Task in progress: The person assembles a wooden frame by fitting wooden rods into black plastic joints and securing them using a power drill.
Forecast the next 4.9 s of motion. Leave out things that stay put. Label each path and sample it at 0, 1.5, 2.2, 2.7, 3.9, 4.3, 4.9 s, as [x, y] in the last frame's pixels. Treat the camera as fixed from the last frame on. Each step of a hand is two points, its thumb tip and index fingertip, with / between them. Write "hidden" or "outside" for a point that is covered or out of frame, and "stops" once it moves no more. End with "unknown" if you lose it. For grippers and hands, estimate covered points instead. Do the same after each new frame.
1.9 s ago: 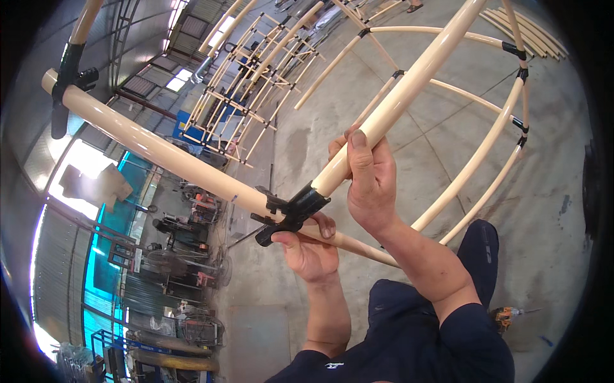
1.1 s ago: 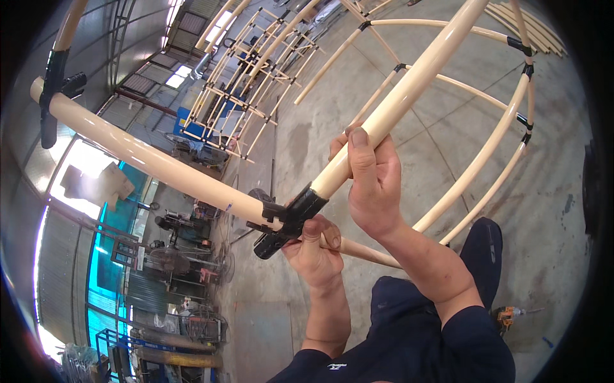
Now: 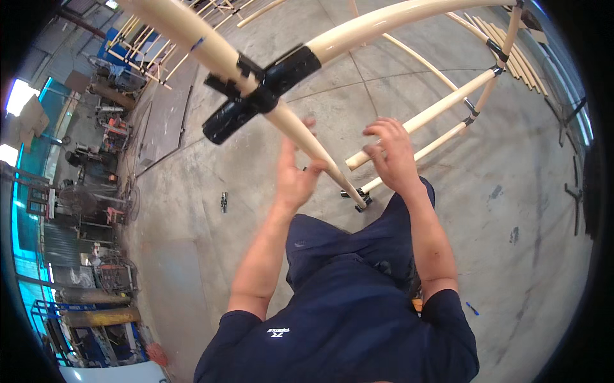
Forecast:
long beige rod with pen marks: [309, 144] [309, 144] [322, 170] [373, 139] [398, 126] [354, 137] [354, 157]
black cross joint with ring: [349, 193] [349, 193] [349, 193] [349, 193] [354, 195] [340, 206] [344, 215]
short black joint: [364, 203] [373, 199] [373, 203] [369, 207] [373, 218] stops
beige rod: [432, 112] [427, 115] [425, 116] [426, 114] [417, 120] [410, 126] [409, 121]
left hand: [328, 165]/[305, 124] [369, 206]/[368, 202] [371, 208]/[369, 206] [367, 209]/[366, 203] [359, 196]/[359, 186] [347, 210]/[345, 213] [349, 209]/[351, 207]
right hand: [365, 143]/[370, 130] [361, 162]/[355, 157] [363, 158]/[360, 153] [362, 149]/[360, 146] [366, 154]/[359, 153] [359, 162]/[353, 158] [348, 187]/[352, 187]

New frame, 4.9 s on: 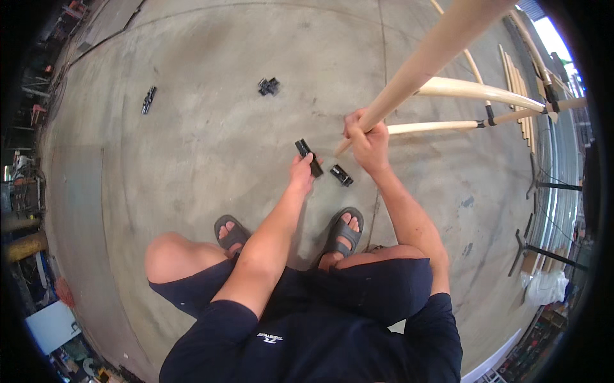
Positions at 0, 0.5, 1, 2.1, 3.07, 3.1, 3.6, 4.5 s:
long beige rod with pen marks: [408, 81] [419, 83] [429, 80] [421, 100] [421, 103] [420, 103] [427, 112] [426, 101]
black cross joint with ring: [309, 158] [329, 166] [334, 153] [335, 155] [335, 155] [335, 156] [318, 146] [323, 163]
left hand: [309, 152]/[311, 151] [322, 155]/[324, 157] [325, 151]/[334, 151] [326, 150]/[331, 151] [327, 152]/[330, 153] [326, 151]/[330, 152] [304, 146]/[313, 142] [328, 151]/[328, 152]
right hand: [346, 122]/[350, 124] [366, 93]/[368, 117] [371, 91]/[372, 107] [375, 99]/[376, 110] [378, 96]/[378, 108] [378, 96]/[379, 107] [401, 88]/[398, 100] [394, 84]/[394, 98]

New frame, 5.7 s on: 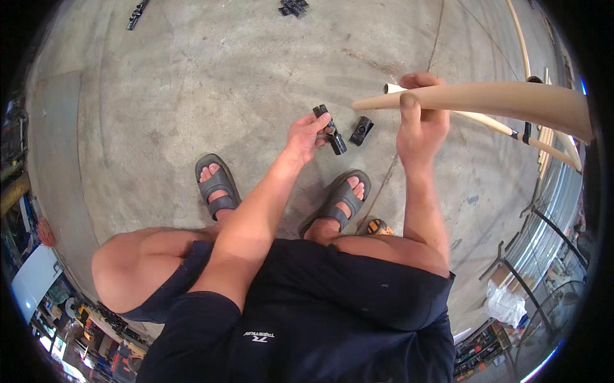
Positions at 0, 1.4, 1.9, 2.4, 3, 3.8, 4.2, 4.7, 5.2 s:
long beige rod with pen marks: [475, 97] [472, 98] [472, 98] [472, 100] [483, 93] [490, 95] [504, 103] hidden hidden
black cross joint with ring: [330, 129] [344, 131] [341, 132] [331, 118] [349, 101] [356, 101] [353, 105] stops
left hand: [328, 116]/[327, 119] [335, 115]/[338, 115] [333, 116]/[337, 117] [320, 105]/[324, 106] [335, 91]/[341, 96] [339, 90]/[345, 95] [346, 85]/[347, 91] [336, 95]/[339, 96] [330, 92]/[334, 91]
right hand: [413, 90]/[412, 89] [347, 135]/[345, 131] [344, 137]/[344, 132] [371, 92]/[383, 86] [427, 60]/[423, 89] [419, 66]/[416, 92] [400, 81]/[406, 99] [380, 88]/[387, 102] [345, 82]/[347, 89]

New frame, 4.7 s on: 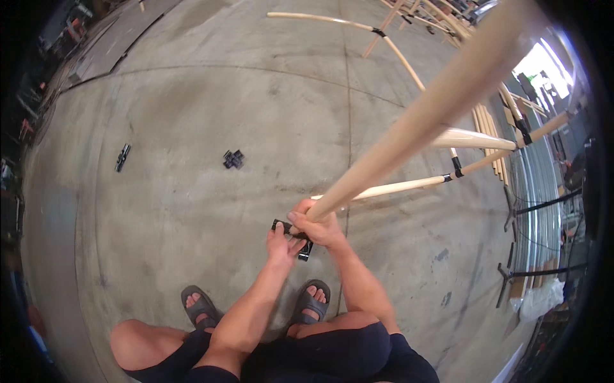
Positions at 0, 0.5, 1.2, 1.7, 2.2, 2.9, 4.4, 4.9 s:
long beige rod with pen marks: [413, 134] [302, 134] [285, 152] [270, 156] [270, 156] [310, 208] [246, 167] [265, 172]
black cross joint with ring: [291, 230] [289, 229] [285, 228] [290, 226] [287, 228] [291, 235] [282, 213] [271, 203]
beige rod: [470, 140] [470, 140] [470, 140] [470, 140] [470, 140] [470, 140] [470, 140] [434, 156]
left hand: [278, 225]/[282, 224] [275, 222]/[280, 221] [272, 221]/[279, 220] [268, 215]/[273, 215] [270, 224]/[267, 232] [295, 225]/[290, 204] [269, 174]/[276, 194] [270, 176]/[278, 212]
right hand: [290, 214]/[299, 222] [269, 217]/[273, 221] [284, 232]/[289, 213] [303, 229]/[299, 227] [297, 226]/[298, 223] [297, 230]/[291, 232] [279, 220]/[309, 203] [395, 137]/[370, 143]

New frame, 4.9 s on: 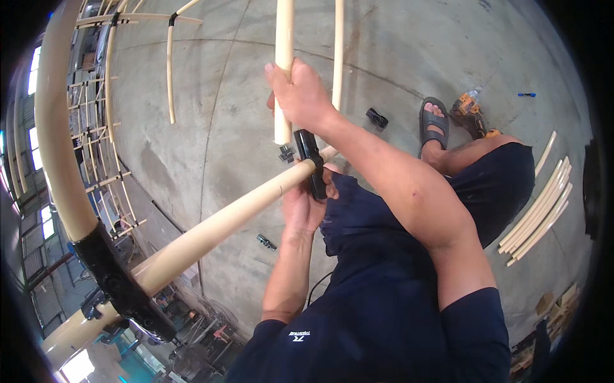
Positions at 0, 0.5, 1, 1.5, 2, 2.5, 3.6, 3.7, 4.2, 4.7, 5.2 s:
long beige rod with pen marks: [278, 187] [279, 201] [273, 197] [275, 188] [271, 187] [274, 190] [264, 195] [267, 194] [268, 192] [279, 184] [279, 184]
black cross joint with ring: [312, 165] [310, 176] [305, 171] [305, 167] [304, 167] [305, 170] [302, 165] [303, 166] [301, 166] [326, 157] [344, 141]
beige rod: [285, 38] [292, 37] [296, 42] [297, 37] [297, 43] [299, 28] [296, 48] stops
left hand: [292, 162]/[320, 160] [295, 178]/[318, 169] [292, 174]/[310, 165] [288, 169]/[312, 164] [275, 170]/[311, 161] [274, 171]/[311, 166] [183, 231]/[219, 218] [188, 230]/[219, 216] [184, 223]/[215, 217] [232, 254]/[228, 183] [291, 158]/[291, 135]
right hand: [269, 66]/[276, 80] [276, 58]/[286, 72] [282, 70]/[293, 78] [286, 68]/[297, 77] [283, 67]/[295, 77] [284, 73]/[295, 80] [298, 160]/[296, 158] [308, 179]/[290, 164] [286, 180]/[293, 162] [327, 102]/[311, 112] [350, 117]/[344, 131]

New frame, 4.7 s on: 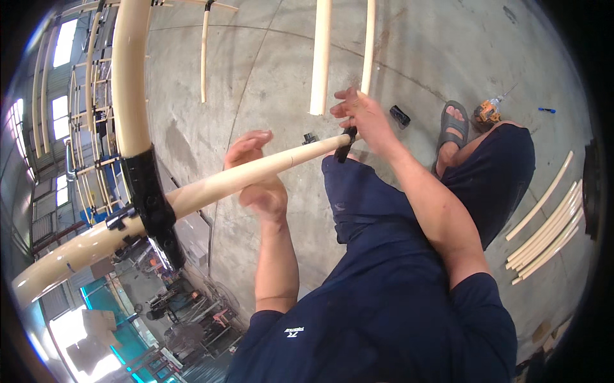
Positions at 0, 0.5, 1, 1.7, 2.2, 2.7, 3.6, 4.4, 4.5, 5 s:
long beige rod with pen marks: [288, 159] [288, 159] [290, 155] [284, 157] [285, 158] [287, 159] [261, 174] [254, 170] [255, 171] [248, 173]
black cross joint with ring: [346, 142] [366, 134] [346, 141] [314, 149] [309, 153] [304, 156] [296, 160] [275, 161] [275, 161] [270, 158]
beige rod: [322, 34] [322, 34] [322, 34] [322, 34] [322, 34] [322, 34] [322, 34] [322, 34] [322, 34] [321, 18]
left hand: [245, 208]/[252, 146] [313, 138]/[315, 118] [210, 216]/[235, 169] [222, 197]/[246, 163] [232, 194]/[248, 163] [231, 193]/[247, 166] [260, 172]/[256, 162] [292, 181]/[266, 149] [289, 181]/[266, 149] [286, 168]/[272, 145]
right hand: [351, 89]/[336, 99] [374, 112]/[367, 126] [355, 117]/[336, 127] [317, 136]/[299, 131] [315, 142]/[308, 125] [310, 144]/[287, 138] [326, 120]/[292, 123] [310, 98]/[312, 93] [324, 79]/[327, 73] [308, 53]/[301, 65]

